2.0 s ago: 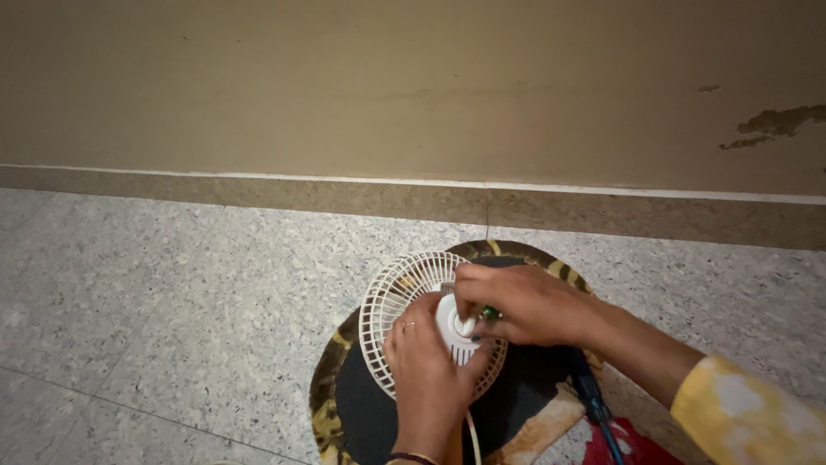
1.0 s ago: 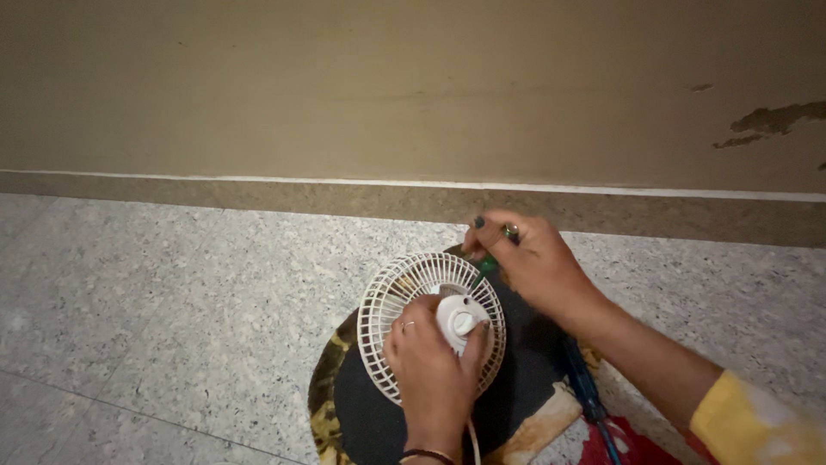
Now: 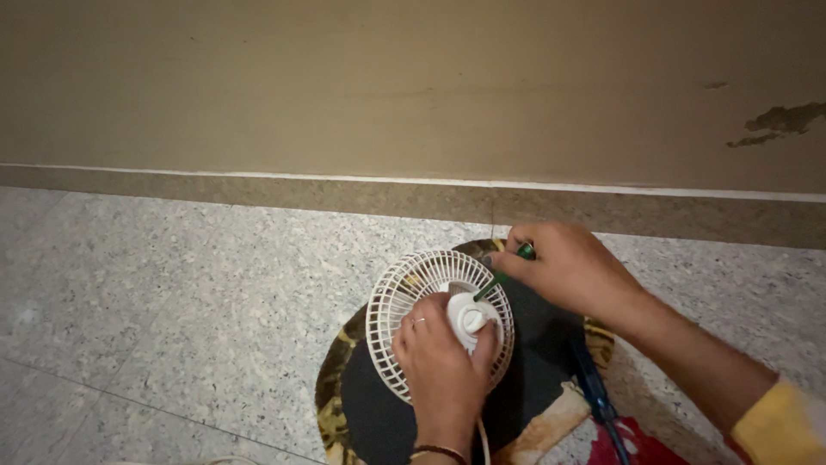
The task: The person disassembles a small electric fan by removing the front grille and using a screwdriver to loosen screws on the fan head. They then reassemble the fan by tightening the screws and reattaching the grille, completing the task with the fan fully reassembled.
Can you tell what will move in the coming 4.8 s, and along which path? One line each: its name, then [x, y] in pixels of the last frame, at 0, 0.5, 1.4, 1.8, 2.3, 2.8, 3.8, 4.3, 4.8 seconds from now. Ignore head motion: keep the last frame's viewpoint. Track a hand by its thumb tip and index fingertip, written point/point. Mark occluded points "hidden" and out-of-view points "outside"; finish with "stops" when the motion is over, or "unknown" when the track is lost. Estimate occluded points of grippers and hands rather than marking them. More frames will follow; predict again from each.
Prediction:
small green screwdriver: [498, 276] [497, 284] [486, 296] [485, 293] [488, 284] [488, 270] [492, 278] [498, 281] [492, 274]
left hand: [488, 324]/[446, 298] [488, 326]/[445, 298] [488, 331]/[442, 301] [491, 332]/[443, 300] [490, 333]/[440, 298] [483, 330]/[436, 296] [478, 333]/[431, 299] [484, 335]/[439, 297] [494, 353]/[438, 298]
right hand: [493, 263]/[515, 264] [501, 300]/[492, 288] [471, 305]/[461, 272] [478, 262]/[497, 254] [473, 261]/[501, 266] [468, 275]/[475, 261] [498, 272]/[486, 260] [499, 257]/[500, 243] [482, 264]/[474, 249]

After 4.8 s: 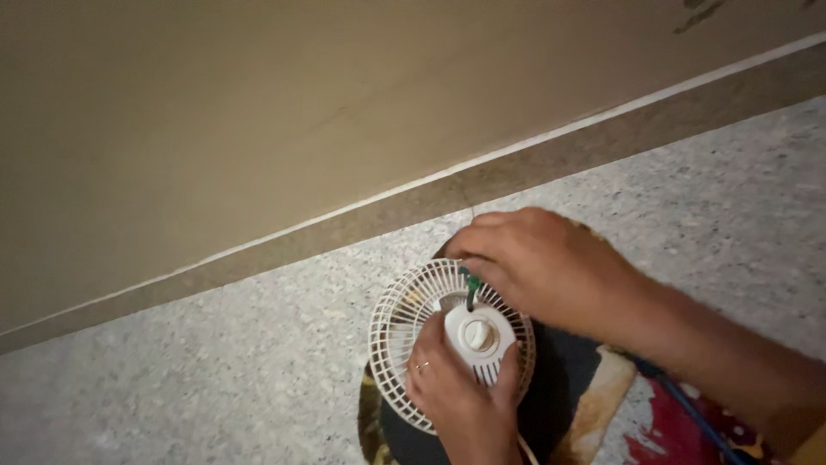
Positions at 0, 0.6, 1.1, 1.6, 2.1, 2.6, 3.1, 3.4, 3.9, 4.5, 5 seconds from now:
small white electric fan: [460, 344] [459, 344] [457, 346] [452, 346] [454, 342] [453, 344] [453, 342] [452, 344] [452, 345] [392, 378] [392, 378]
small green screwdriver: [472, 283] [473, 278] [463, 287] [476, 228] [557, 265] [519, 285] stops
large blue screwdriver: [661, 378] [661, 378] [661, 378] [661, 378] [661, 378] [614, 279] [482, 87] [460, 96] hidden [246, 255] [113, 379]
left hand: [515, 349]/[436, 316] [511, 349]/[433, 314] [491, 328]/[434, 304] [496, 330]/[443, 301] [493, 324]/[441, 299] [496, 326]/[443, 301] [490, 324]/[443, 299] [492, 326]/[439, 299] [485, 322]/[436, 299] [358, 279]/[348, 267] [182, 134]/[198, 128]
right hand: [461, 270]/[448, 257] [472, 275]/[475, 255] [462, 292]/[436, 271] [495, 217]/[491, 211] [579, 285]/[589, 272] [573, 196]/[558, 192] outside outside outside [206, 122]/[223, 103] [221, 253]/[230, 216]

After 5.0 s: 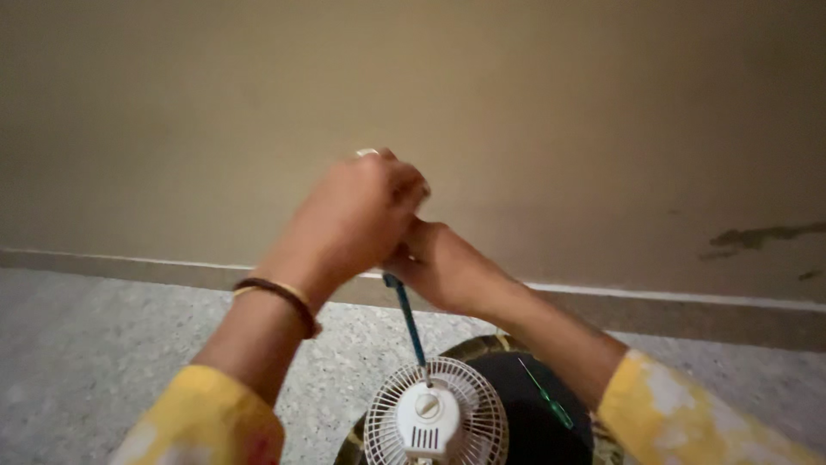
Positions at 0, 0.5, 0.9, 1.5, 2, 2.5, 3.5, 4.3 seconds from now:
small white electric fan: [432, 421] [432, 421] [432, 421] [432, 421] [432, 421] [432, 421] [432, 421] [445, 402]
large blue screwdriver: [394, 280] [394, 283] [384, 282] [386, 294] [381, 288] [394, 277] [408, 295] [399, 279]
left hand: [417, 183]/[414, 182] [402, 232]/[387, 220] [413, 240]/[382, 236] [414, 243]/[381, 237] [402, 255]/[382, 250] [396, 258]/[398, 252] [415, 255]/[410, 245] [444, 395]/[423, 366]
right hand: [378, 255]/[386, 236] [428, 231]/[421, 218] [376, 206]/[374, 223] [385, 240]/[387, 230] [376, 241]/[379, 224] [399, 249]/[386, 228] [389, 249]/[408, 235] [379, 262]/[388, 241]

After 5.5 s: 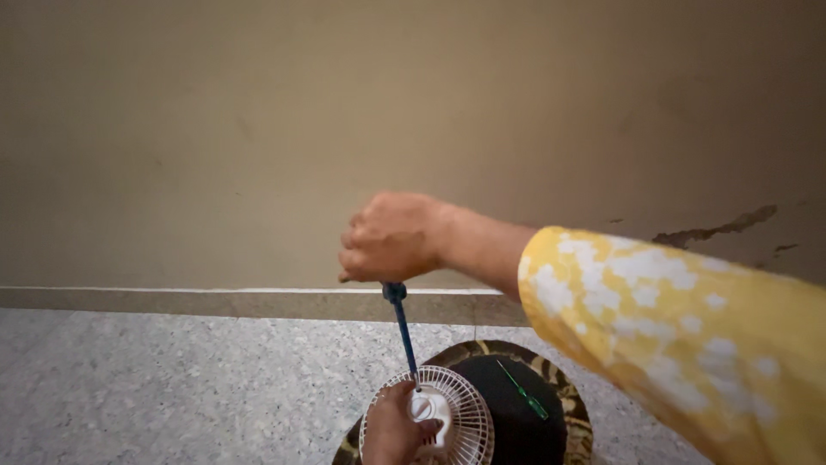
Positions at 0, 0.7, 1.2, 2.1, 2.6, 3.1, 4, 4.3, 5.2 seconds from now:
large blue screwdriver: [395, 293] [402, 293] [416, 319] [401, 292] [398, 298] [429, 364] [411, 307] stops
left hand: [436, 427]/[409, 382] [436, 427]/[412, 384] [443, 426]/[419, 383] [459, 429]/[417, 384] [457, 426]/[414, 383] [455, 415]/[420, 393] [452, 399]/[417, 381] stops
right hand: [344, 283]/[378, 256] [361, 293]/[398, 259] [390, 250]/[403, 252] [344, 268]/[389, 258] [315, 262]/[351, 275] [338, 206]/[354, 256] [340, 252]/[370, 273] [327, 229]/[372, 266] [340, 208]/[368, 257]

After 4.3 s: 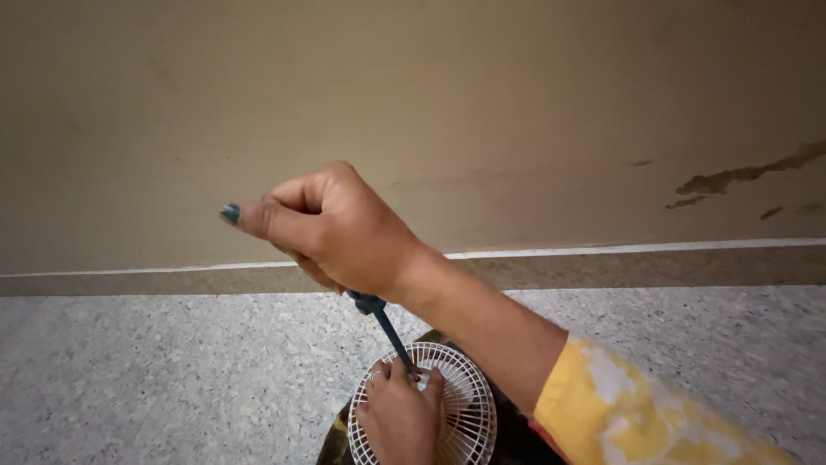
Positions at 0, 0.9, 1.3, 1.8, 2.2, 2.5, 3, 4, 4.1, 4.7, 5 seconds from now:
small white electric fan: [427, 406] [430, 400] [427, 400] [425, 403] [424, 400] [425, 403] [426, 404] [411, 406] stops
large blue screwdriver: [370, 304] [371, 297] [375, 303] [372, 304] [372, 253] [388, 269] [384, 291] [355, 297] [346, 293] [351, 299] [351, 298]
left hand: [437, 373]/[404, 364] [438, 367]/[406, 362] [436, 367]/[402, 357] [435, 368]/[400, 356] [433, 367]/[407, 366] [434, 368]/[406, 362] [434, 367]/[404, 360] [373, 396]/[357, 383] [353, 427]/[342, 415] [398, 420]/[378, 371] [399, 421]/[387, 368]
right hand: [238, 208]/[311, 253] [254, 176]/[304, 240] [255, 202]/[329, 258] [293, 167]/[316, 236] [294, 41]/[313, 142] [316, 79]/[334, 176] [315, 137]/[327, 211] [296, 244]/[289, 213] [290, 242]/[293, 218] [300, 243]/[313, 237] [300, 245]/[308, 225]

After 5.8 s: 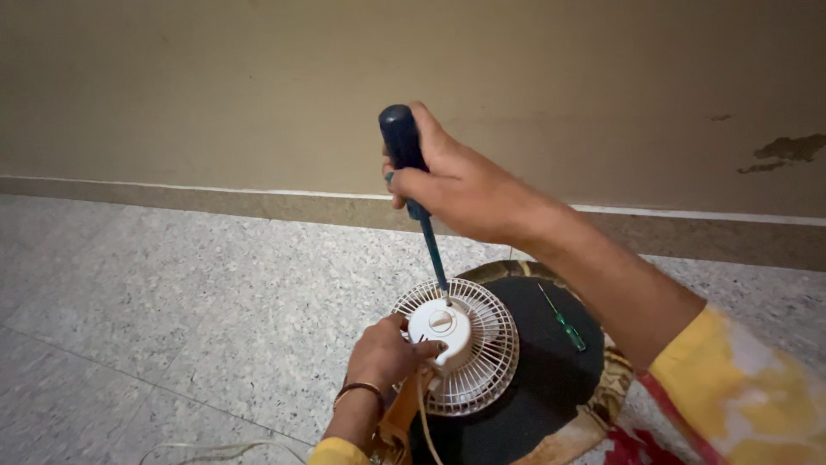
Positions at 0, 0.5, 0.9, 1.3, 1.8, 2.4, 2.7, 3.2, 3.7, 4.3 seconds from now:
large blue screwdriver: [418, 209] [422, 200] [425, 189] [422, 187] [444, 175] [449, 174] [448, 174] [443, 185] [433, 194] [431, 189]
left hand: [440, 352]/[410, 330] [430, 370]/[413, 321] [454, 371]/[420, 316] [481, 336]/[445, 293] [486, 327]/[453, 291] stops
right hand: [390, 180]/[386, 142] [393, 159]/[404, 127] [389, 143]/[393, 125] [384, 148]/[390, 135] [410, 119]/[420, 112] [420, 114]/[425, 108] [418, 114]/[424, 106] [403, 142]/[410, 124] [409, 100]/[383, 146] [390, 88]/[376, 107]

